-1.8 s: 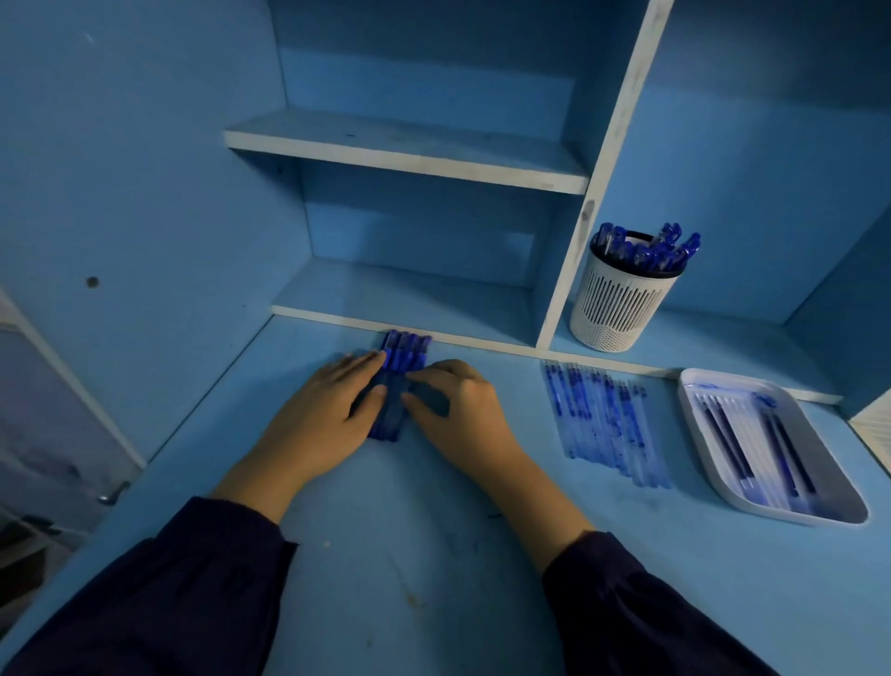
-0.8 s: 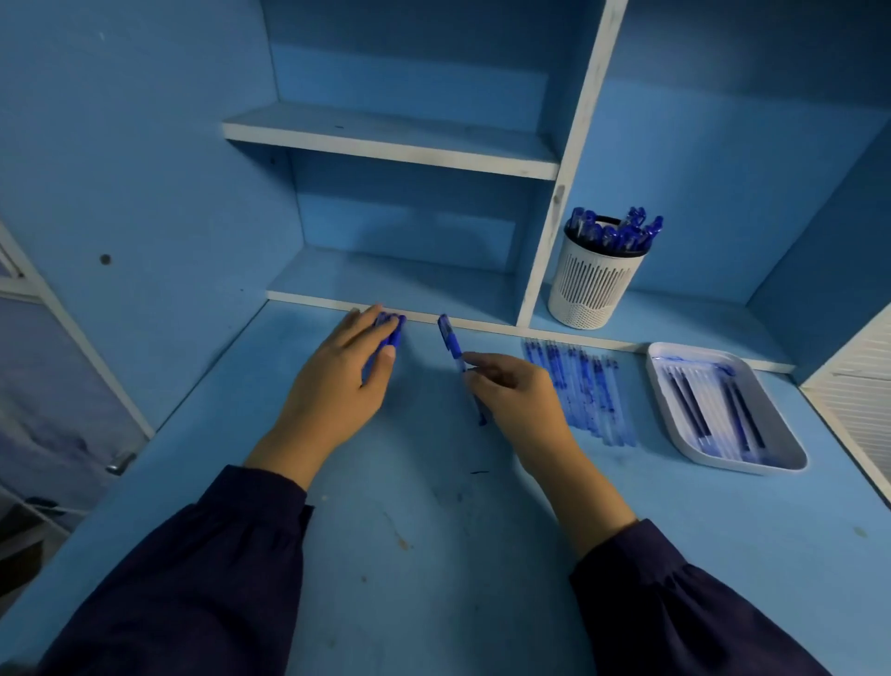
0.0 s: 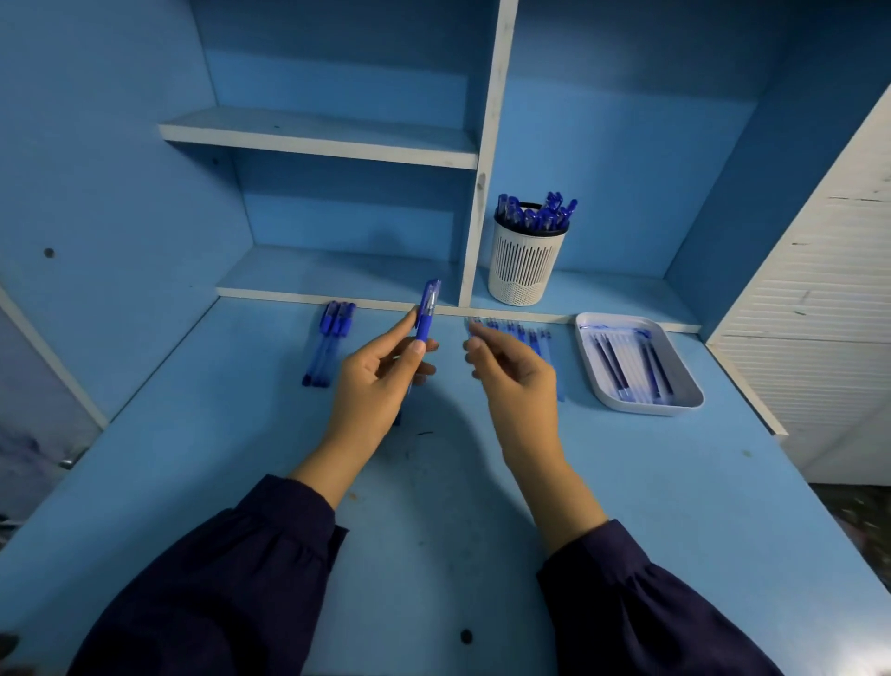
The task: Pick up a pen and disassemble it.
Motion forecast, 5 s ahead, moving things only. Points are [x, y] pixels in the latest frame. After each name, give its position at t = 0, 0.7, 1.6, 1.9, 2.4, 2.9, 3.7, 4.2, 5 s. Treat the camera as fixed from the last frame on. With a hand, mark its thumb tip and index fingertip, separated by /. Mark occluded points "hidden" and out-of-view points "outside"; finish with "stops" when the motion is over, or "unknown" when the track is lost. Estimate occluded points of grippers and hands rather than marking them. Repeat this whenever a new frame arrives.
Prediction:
blue gel pen: [416, 346] [441, 383] [407, 360] [414, 369] [420, 376] stops
clear blue pen cap: [430, 295] [475, 352] [457, 384] stops
small metal pen tip: hidden hidden [443, 337] [459, 356] [463, 365] [469, 371] [485, 363] [481, 398] [482, 401]
left hand: [417, 344]/[411, 303] [455, 375]/[469, 344] [420, 359]/[423, 333] [427, 369]/[435, 346] [432, 377]/[441, 354] stops
right hand: [473, 343]/[468, 324] [486, 342]/[478, 341] [467, 386]/[468, 375] [477, 343]/[470, 373] [474, 359]/[471, 358] [471, 375]/[468, 369] [488, 367]/[482, 354] [483, 399]/[481, 400] [486, 368]/[483, 364]

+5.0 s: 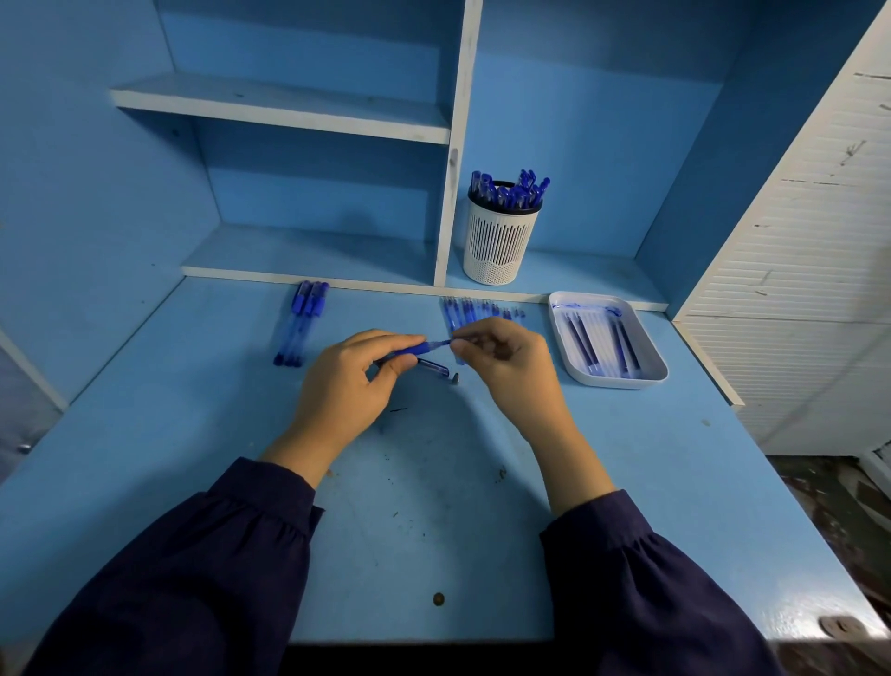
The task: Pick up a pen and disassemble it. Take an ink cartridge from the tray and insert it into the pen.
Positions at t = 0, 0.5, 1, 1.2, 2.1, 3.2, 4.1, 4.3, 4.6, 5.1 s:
blue gel pen: [398, 354] [398, 352] [398, 355] [390, 340] [398, 321] [442, 324] stops
nearly empty clear ink cartridge: [444, 343] [469, 318] [509, 274] [471, 283] [451, 326] [453, 333] hidden hidden hidden hidden
full blue ink cartridge: [586, 343] [586, 343] [586, 343] [586, 343] [586, 343] [596, 337] [532, 296] [531, 297] [538, 285] [493, 298]
left hand: [409, 357]/[418, 335] [412, 357]/[418, 332] [418, 356]/[423, 332] [406, 335]/[412, 314] [407, 318]/[413, 297] [455, 317]/[466, 302] [456, 314]/[465, 300] [455, 313]/[466, 299] [452, 313]/[463, 298] [449, 312]/[457, 300]
right hand: [459, 344]/[455, 339] [489, 318]/[488, 299] [523, 265]/[526, 246] [472, 284]/[467, 263] [467, 301]/[456, 289] [602, 332]/[581, 319] [540, 294]/[548, 289] [539, 294]/[546, 290] [539, 285]/[549, 282] [508, 303]/[513, 291]

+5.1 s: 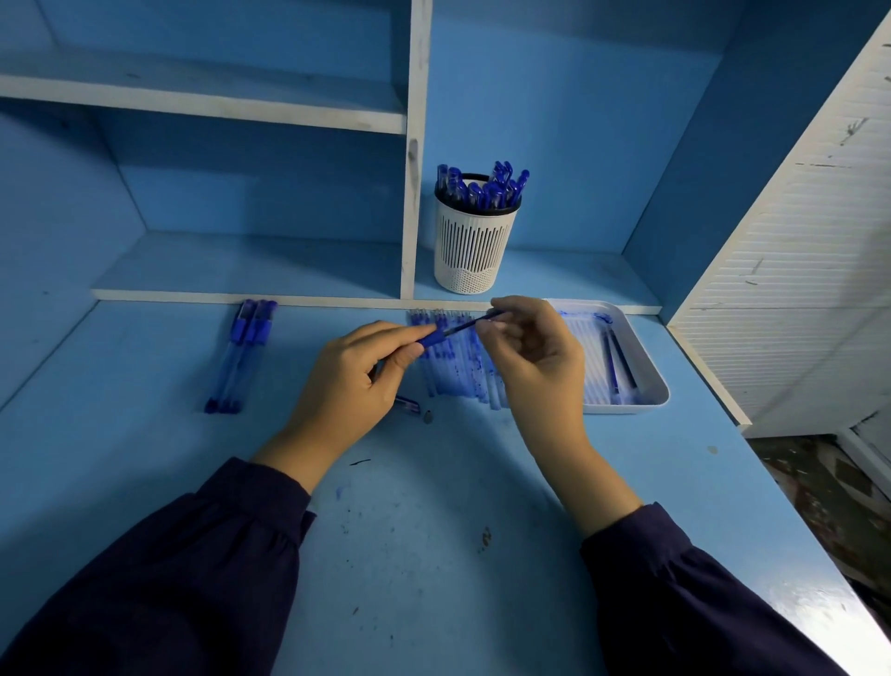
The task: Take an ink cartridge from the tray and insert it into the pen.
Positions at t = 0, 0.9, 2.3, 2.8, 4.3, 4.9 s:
blue gel pen: [404, 350] [385, 355] [403, 368] [400, 366] [404, 369] [376, 353]
small metal pen tip: [427, 415] [427, 415] [451, 359] [452, 357] [453, 363] [422, 341]
full blue ink cartridge: [466, 325] [432, 343] hidden hidden hidden hidden
left hand: [416, 340]/[425, 323] [399, 345]/[412, 326] [414, 361]/[430, 344] [411, 358]/[425, 342] [415, 363]/[427, 346] [382, 347]/[394, 330]
right hand: [485, 327]/[491, 312] [462, 365]/[455, 356] [459, 359]/[454, 359] [459, 363]/[456, 353] [461, 367]/[457, 361] [417, 407]/[416, 385]

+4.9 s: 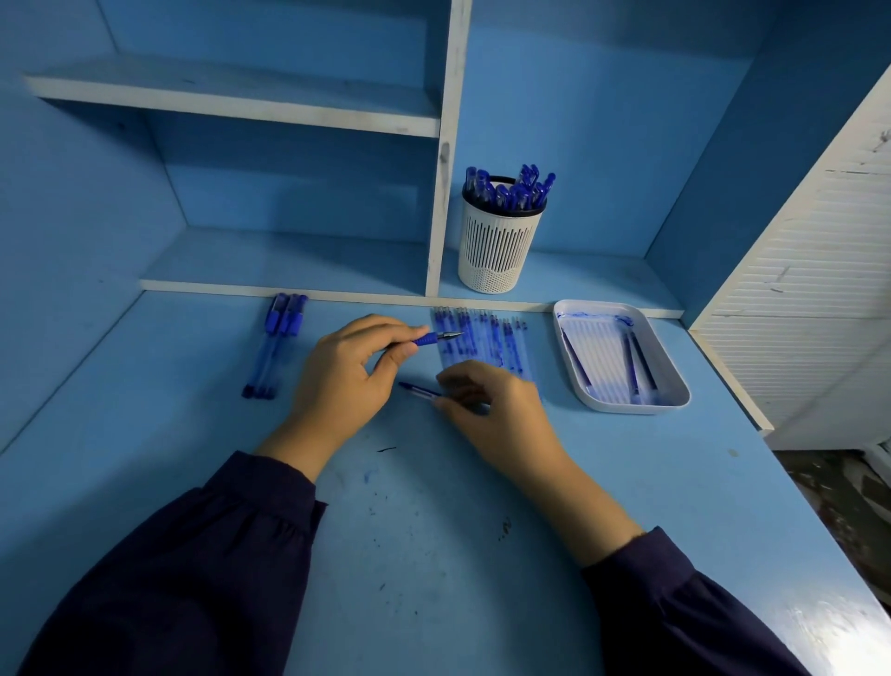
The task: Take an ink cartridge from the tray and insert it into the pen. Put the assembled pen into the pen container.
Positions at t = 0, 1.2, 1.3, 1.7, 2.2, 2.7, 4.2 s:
blue gel pen: [404, 346] [416, 361] [416, 363] [423, 374] [459, 334] [609, 117] hidden
clear blue pen cap: [425, 393] [474, 355] [473, 359] [474, 374] [507, 325] [650, 91] hidden
left hand: [410, 341]/[421, 325] [423, 356]/[435, 340] [421, 360]/[434, 341] [419, 371]/[440, 352] [427, 347]/[431, 319] [417, 345]/[408, 316] [239, 345]/[237, 315]
right hand: [441, 399]/[441, 379] [480, 362]/[472, 349] [479, 365]/[472, 349] [474, 381]/[470, 362] [505, 336]/[504, 311] [649, 106]/[661, 78] [328, 360]/[329, 332]

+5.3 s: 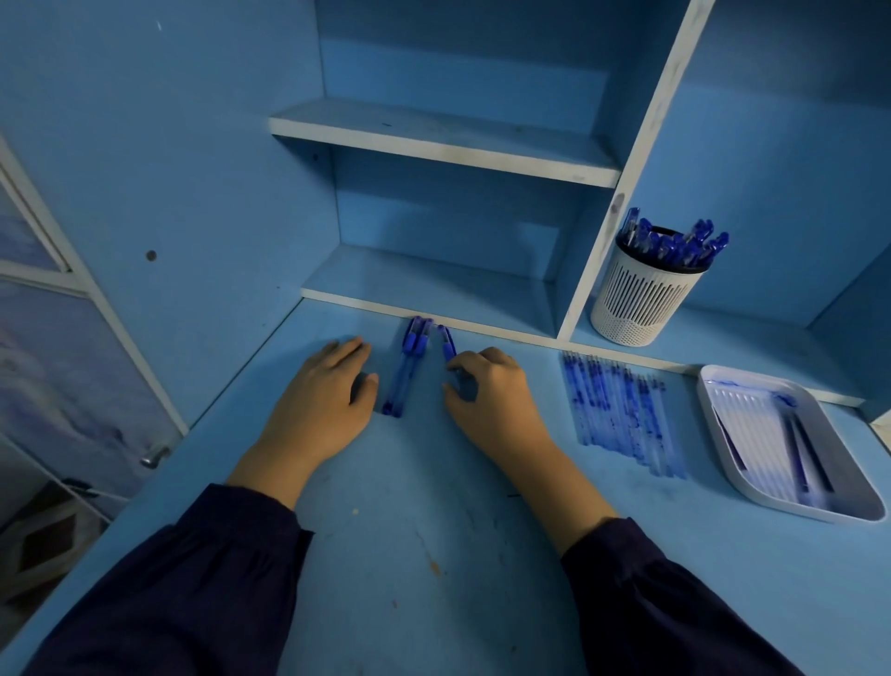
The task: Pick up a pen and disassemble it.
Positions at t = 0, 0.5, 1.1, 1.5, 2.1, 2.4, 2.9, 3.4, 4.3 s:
blue gel pen: [457, 371] [486, 377] [523, 408] [547, 458] [559, 462] [554, 457] [520, 425] [533, 441] [531, 444]
clear blue pen cap: [447, 339] [463, 332] [514, 336] [591, 397] [603, 428] [612, 422] [588, 453] [574, 462] [574, 462]
small metal pen tip: hidden hidden hidden hidden hidden [598, 430] [565, 404] [580, 445] [585, 449]
left hand: [371, 369]/[365, 335] [384, 363]/[386, 324] [516, 380]/[506, 336] [570, 437]/[579, 401] [579, 456]/[592, 423] [576, 452]/[593, 410] [536, 426]/[547, 401] [542, 447]/[556, 433] [542, 448]/[556, 434]
right hand: [452, 386]/[451, 369] [499, 381]/[488, 359] [535, 430]/[532, 409] [617, 401]/[622, 369] [615, 414]/[611, 421] [637, 400]/[636, 401] [607, 454]/[596, 441] [595, 430]/[591, 453] [587, 451]/[587, 436]

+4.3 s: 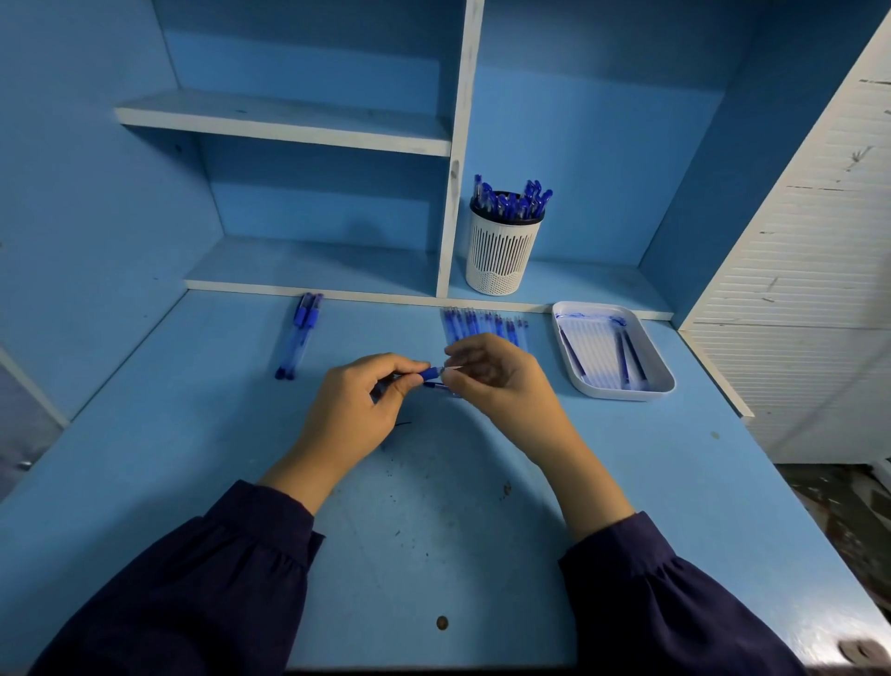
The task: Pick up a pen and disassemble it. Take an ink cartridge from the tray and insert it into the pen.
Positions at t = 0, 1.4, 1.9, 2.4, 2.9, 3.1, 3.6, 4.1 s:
blue gel pen: [405, 376] [404, 375] [407, 379] [405, 373] [405, 370] [402, 354] [396, 322] [411, 328]
small metal pen tip: [447, 371] [475, 396] stops
nearly empty clear ink cartridge: hidden [445, 368] [452, 376] [489, 339] [512, 302] [480, 296] [446, 322] [447, 333]
left hand: [415, 378]/[425, 365] [415, 377]/[425, 365] [420, 384]/[430, 370] [415, 374]/[422, 361] [420, 370]/[426, 357] [416, 355]/[421, 338] [404, 320]/[409, 306] [420, 327]/[430, 311]
right hand: [449, 372]/[448, 361] [478, 400]/[475, 395] [457, 380]/[456, 367] [530, 335]/[518, 324] [533, 292]/[538, 272] [484, 286]/[479, 266] [439, 313]/[437, 305] [471, 308]/[463, 303]

